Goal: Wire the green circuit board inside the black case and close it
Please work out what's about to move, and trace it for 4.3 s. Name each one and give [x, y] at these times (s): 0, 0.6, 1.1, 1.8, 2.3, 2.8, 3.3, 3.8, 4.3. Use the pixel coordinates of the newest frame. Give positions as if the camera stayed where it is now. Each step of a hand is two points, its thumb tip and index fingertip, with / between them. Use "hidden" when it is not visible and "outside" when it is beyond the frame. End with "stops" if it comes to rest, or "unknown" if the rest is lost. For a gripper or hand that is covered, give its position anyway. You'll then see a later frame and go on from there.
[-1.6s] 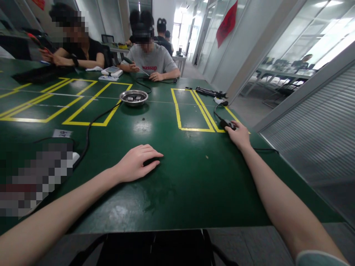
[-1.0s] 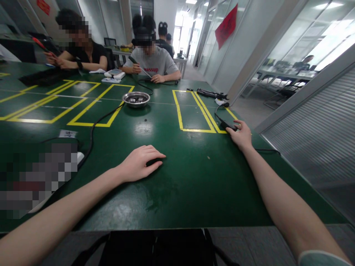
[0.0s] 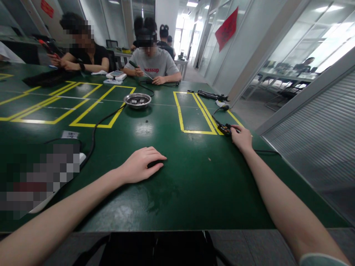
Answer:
green circuit board with power cord: [226, 129] [230, 129] [211, 142] [170, 168] [170, 163] [169, 163] [166, 161] [167, 158] [168, 165]
black case lid: [234, 129] hidden hidden hidden [171, 150] stops
black case base: [224, 131] [223, 129] [209, 141] [166, 179] [171, 170] [170, 168] stops
left hand: [162, 164]/[166, 162] [162, 165]/[167, 163] [162, 165]/[167, 163] [163, 177]/[169, 161] [164, 170]/[170, 156] [160, 163]/[165, 159] [158, 158]/[159, 160] [158, 155]/[161, 155] [159, 165]/[161, 165]
right hand: [231, 129]/[229, 128] [224, 131]/[227, 127] unknown

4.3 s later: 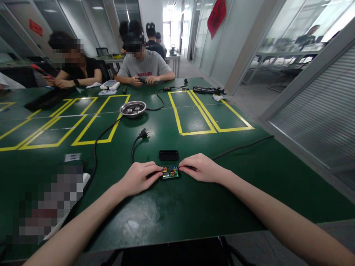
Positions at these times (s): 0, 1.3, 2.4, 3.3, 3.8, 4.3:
black case lid: [169, 155] [169, 155] [169, 158] [169, 161] stops
left hand: [161, 174]/[164, 173] [159, 172]/[160, 177] [161, 178]/[165, 161] [160, 177]/[164, 153] [161, 176]/[166, 156] [161, 176]/[166, 157]
right hand: [180, 170]/[179, 172] [182, 171]/[182, 174] [176, 163]/[172, 163] [176, 164]/[169, 157] [177, 160]/[172, 163] [175, 164]/[170, 167]

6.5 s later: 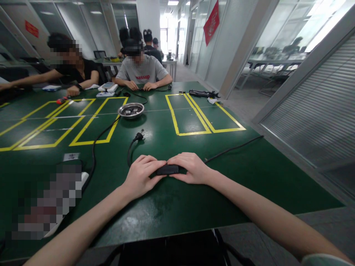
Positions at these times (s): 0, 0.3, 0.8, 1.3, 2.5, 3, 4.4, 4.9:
black case lid: [168, 168] [167, 169] [167, 166] [168, 169] [217, 128] [234, 123] [234, 124] [238, 128]
black case base: [168, 173] [167, 175] [168, 171] [168, 174] [216, 132] [233, 126] [229, 133] [231, 131]
left hand: [166, 172]/[166, 164] [166, 175]/[169, 162] [165, 173]/[165, 165] [164, 171]/[162, 169] [162, 173]/[170, 164] [158, 173]/[167, 165] [161, 175]/[167, 170] [161, 175]/[168, 168]
right hand: [170, 177]/[167, 168] [170, 174]/[171, 165] [170, 176]/[167, 165] [169, 177]/[158, 166] [214, 133]/[214, 124] [229, 125]/[236, 118] [237, 125]/[236, 125] [229, 128]/[232, 126]

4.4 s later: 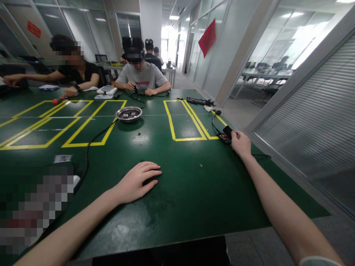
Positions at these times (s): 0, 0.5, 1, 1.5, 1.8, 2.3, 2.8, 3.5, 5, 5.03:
green circuit board with power cord: [224, 137] [228, 137] [227, 137] [170, 189] [172, 177] [171, 180] [171, 180] [166, 172] [166, 179] [167, 179]
black case lid: [229, 132] [232, 136] [211, 149] [182, 167] [157, 182] [163, 169] [161, 166] [162, 162] stops
black case base: [224, 140] [225, 139] [222, 138] [200, 162] [169, 194] stops
left hand: [155, 180]/[162, 175] [155, 180]/[163, 173] [156, 180]/[162, 177] [163, 191]/[165, 178] [160, 190]/[161, 180] [155, 181]/[161, 172] [154, 182]/[161, 175] [153, 173]/[155, 174] [154, 180]/[156, 181] [154, 181]/[156, 181]
right hand: [232, 133]/[230, 133] [224, 135]/[226, 133] [219, 138]/[222, 135] [169, 194]/[159, 183] [172, 183]/[169, 172] [171, 187]/[169, 176] [168, 188]/[164, 177] [169, 178]/[164, 165] [179, 178]/[177, 179] [180, 178]/[177, 179]

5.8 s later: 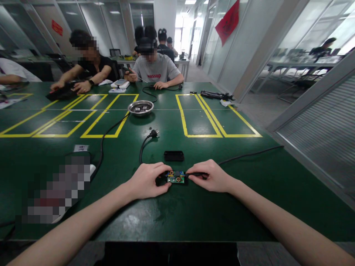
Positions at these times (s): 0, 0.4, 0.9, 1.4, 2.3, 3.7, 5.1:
black case lid: [174, 156] [174, 156] [174, 156] [174, 156] [174, 156] [175, 159] [173, 168]
black case base: [177, 183] [175, 176] [175, 178] [175, 178] [175, 178] [174, 175] [172, 174]
left hand: [167, 183]/[171, 174] [166, 175]/[165, 171] [164, 173]/[165, 175] [165, 173]/[166, 174] [163, 172]/[161, 177] [166, 177]/[170, 152] [167, 177]/[170, 167]
right hand: [189, 178]/[186, 179] [187, 173]/[184, 173] [188, 175]/[187, 176] [183, 181]/[189, 177] [185, 178]/[185, 176] [185, 165]/[177, 156] [181, 174]/[177, 168]

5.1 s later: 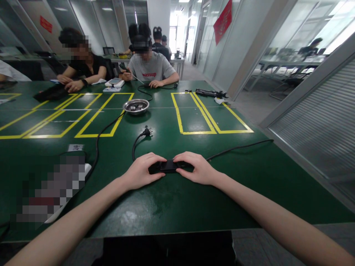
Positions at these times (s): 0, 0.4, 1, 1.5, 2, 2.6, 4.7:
black case lid: [169, 165] [170, 164] [172, 169] [173, 172] [168, 168] [205, 129] [220, 130]
black case base: [169, 170] [170, 169] [172, 173] [173, 179] [168, 173] [204, 133] [229, 134]
left hand: [163, 174]/[166, 164] [165, 170]/[167, 162] [169, 173]/[171, 165] [172, 179]/[174, 161] [170, 173]/[168, 166] [153, 154]/[157, 149] [163, 167]/[163, 162]
right hand: [177, 170]/[173, 164] [175, 171]/[171, 163] [175, 177]/[172, 167] [176, 173]/[180, 168] [175, 174]/[171, 168] [206, 132]/[204, 121] [225, 131]/[229, 127]

